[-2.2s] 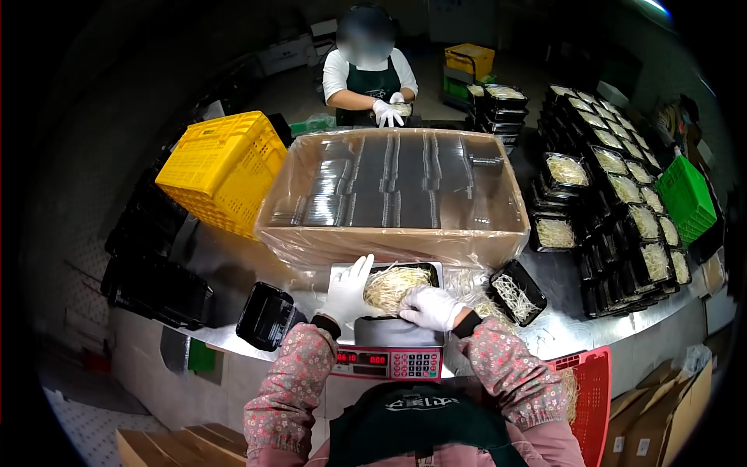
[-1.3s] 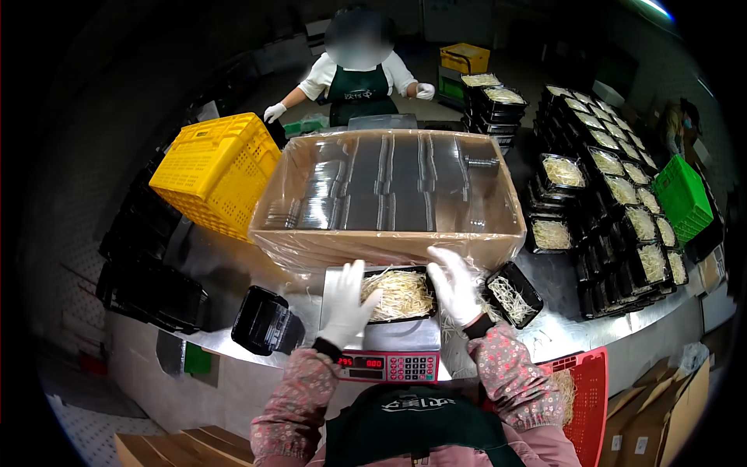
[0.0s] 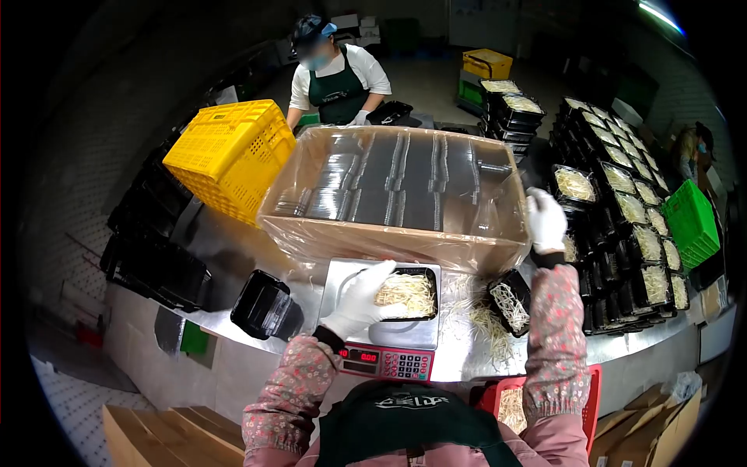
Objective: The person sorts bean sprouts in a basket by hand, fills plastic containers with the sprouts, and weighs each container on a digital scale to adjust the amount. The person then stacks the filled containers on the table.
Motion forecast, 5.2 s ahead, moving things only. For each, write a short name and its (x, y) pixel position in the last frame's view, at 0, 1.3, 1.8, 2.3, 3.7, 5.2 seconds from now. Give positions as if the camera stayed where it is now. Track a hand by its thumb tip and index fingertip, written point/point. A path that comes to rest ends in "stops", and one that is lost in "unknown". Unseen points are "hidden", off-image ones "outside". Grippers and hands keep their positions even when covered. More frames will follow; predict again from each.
black plastic tray of bean sprouts: (399, 293) (394, 294) (395, 293) (395, 296) (393, 297) (565, 237)
clear plastic lid: (505, 218) (310, 283) (339, 286) (351, 291) (393, 296) (565, 235)
left hand: (398, 302)/(388, 261) (298, 278)/(302, 275) (330, 274)/(338, 275) (338, 276)/(347, 275) (356, 283)/(355, 279) (362, 292)/(346, 268)
right hand: (530, 196)/(532, 189) (391, 309)/(398, 302) (397, 296)/(403, 292) (386, 292)/(386, 272) (426, 273)/(429, 275) (574, 248)/(566, 254)

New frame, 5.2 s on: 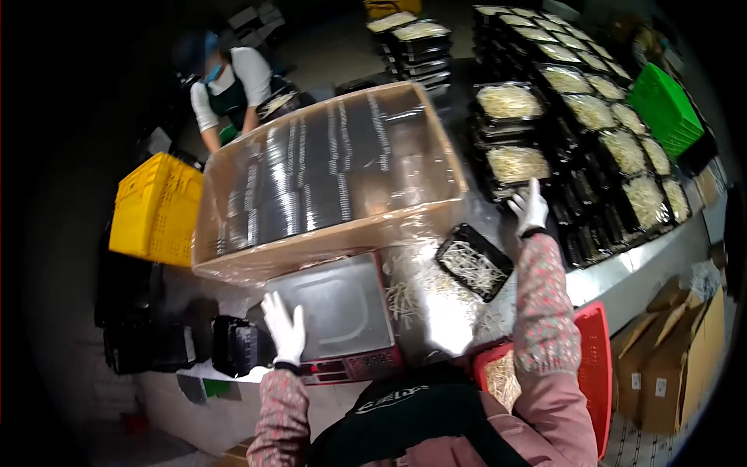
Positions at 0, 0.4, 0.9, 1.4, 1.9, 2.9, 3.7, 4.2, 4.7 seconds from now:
handful of bean sprouts: hidden hidden hidden hidden hidden hidden (523, 404) (535, 394) (538, 396)
left hand: (303, 307)/(279, 289) (445, 364)/(460, 332) (492, 393)/(519, 361) (527, 401)/(540, 383) (516, 389)/(523, 375) (528, 385)/(543, 376) (500, 411)/(536, 385) (520, 387)/(533, 373) (526, 400)/(560, 387)
right hand: (532, 176)/(526, 184) (567, 305)/(562, 300) (547, 462)/(559, 466) (538, 416)/(550, 423) (532, 410)/(548, 412) (523, 397)/(543, 385) (505, 424)/(539, 403) (541, 407)/(549, 398) (524, 405)/(562, 380)

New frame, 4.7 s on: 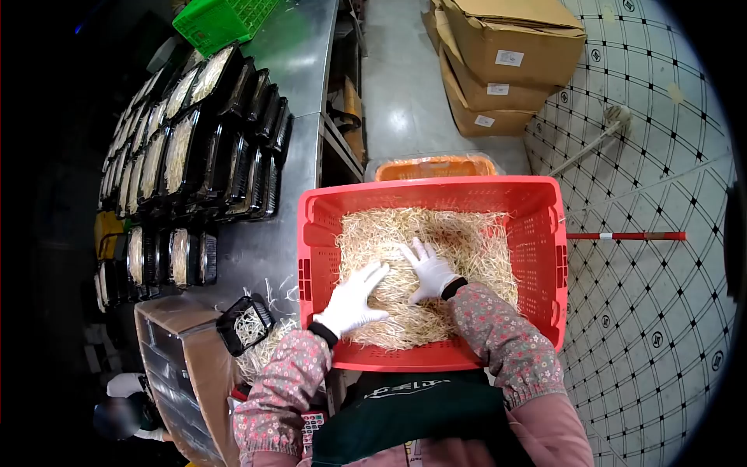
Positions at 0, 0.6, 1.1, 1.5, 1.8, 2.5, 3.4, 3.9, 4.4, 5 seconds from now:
black plastic tray of bean sprouts: (245, 325) (245, 325) (245, 325) (245, 325) (245, 325) (235, 360) (246, 442) (254, 448) (248, 451) (248, 443)
handful of bean sprouts: (397, 292) (412, 277) (396, 291) (384, 304) (385, 281) (393, 282) (248, 441) (258, 444) (251, 445) (250, 433)
left hand: (384, 317)/(387, 267) (373, 300)/(378, 277) (345, 312)/(340, 292) (235, 354)/(221, 350) (229, 345)/(227, 347) (230, 378)/(227, 371) (250, 453)/(242, 442) (255, 452)/(242, 446) (253, 455)/(240, 453) (247, 441)/(235, 435)
right hand: (413, 300)/(402, 244) (445, 250)/(448, 242) (396, 256)/(404, 229) (386, 331)/(378, 279) (394, 295)/(394, 243) (412, 297)/(405, 249) (251, 441)/(231, 439) (265, 454)/(243, 446) (249, 448)/(227, 443) (231, 420)/(229, 415)

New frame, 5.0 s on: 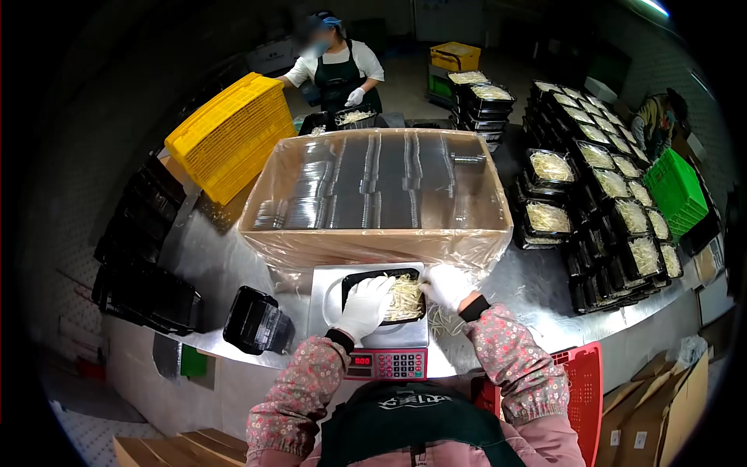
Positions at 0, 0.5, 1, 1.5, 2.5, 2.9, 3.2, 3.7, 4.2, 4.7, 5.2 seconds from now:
handful of bean sprouts: (394, 298) (378, 299) (385, 300) (382, 296) (376, 289) stops
small pile of loose bean sprouts: (451, 318) (451, 318) (451, 318) (451, 318) (476, 314) (484, 313) (483, 309) (488, 326) stops
left hand: (389, 296)/(392, 278) (368, 307)/(348, 277) (394, 315)/(385, 278) (380, 291)/(383, 270) (368, 333)/(367, 305) (469, 348)/(487, 306) (476, 307)/(484, 293) (483, 340)/(492, 313) (481, 313)/(482, 314) (481, 333)/(486, 321) (461, 375)/(466, 363)
right hand: (424, 283)/(426, 279) (395, 282)/(392, 275) (386, 292)/(395, 263) (368, 288)/(390, 259) (475, 291)/(477, 284) (495, 350)/(507, 299) (500, 317)/(499, 298) (512, 323)/(525, 295) (515, 328)/(515, 320) (510, 333)/(524, 305) (507, 326)/(511, 318)

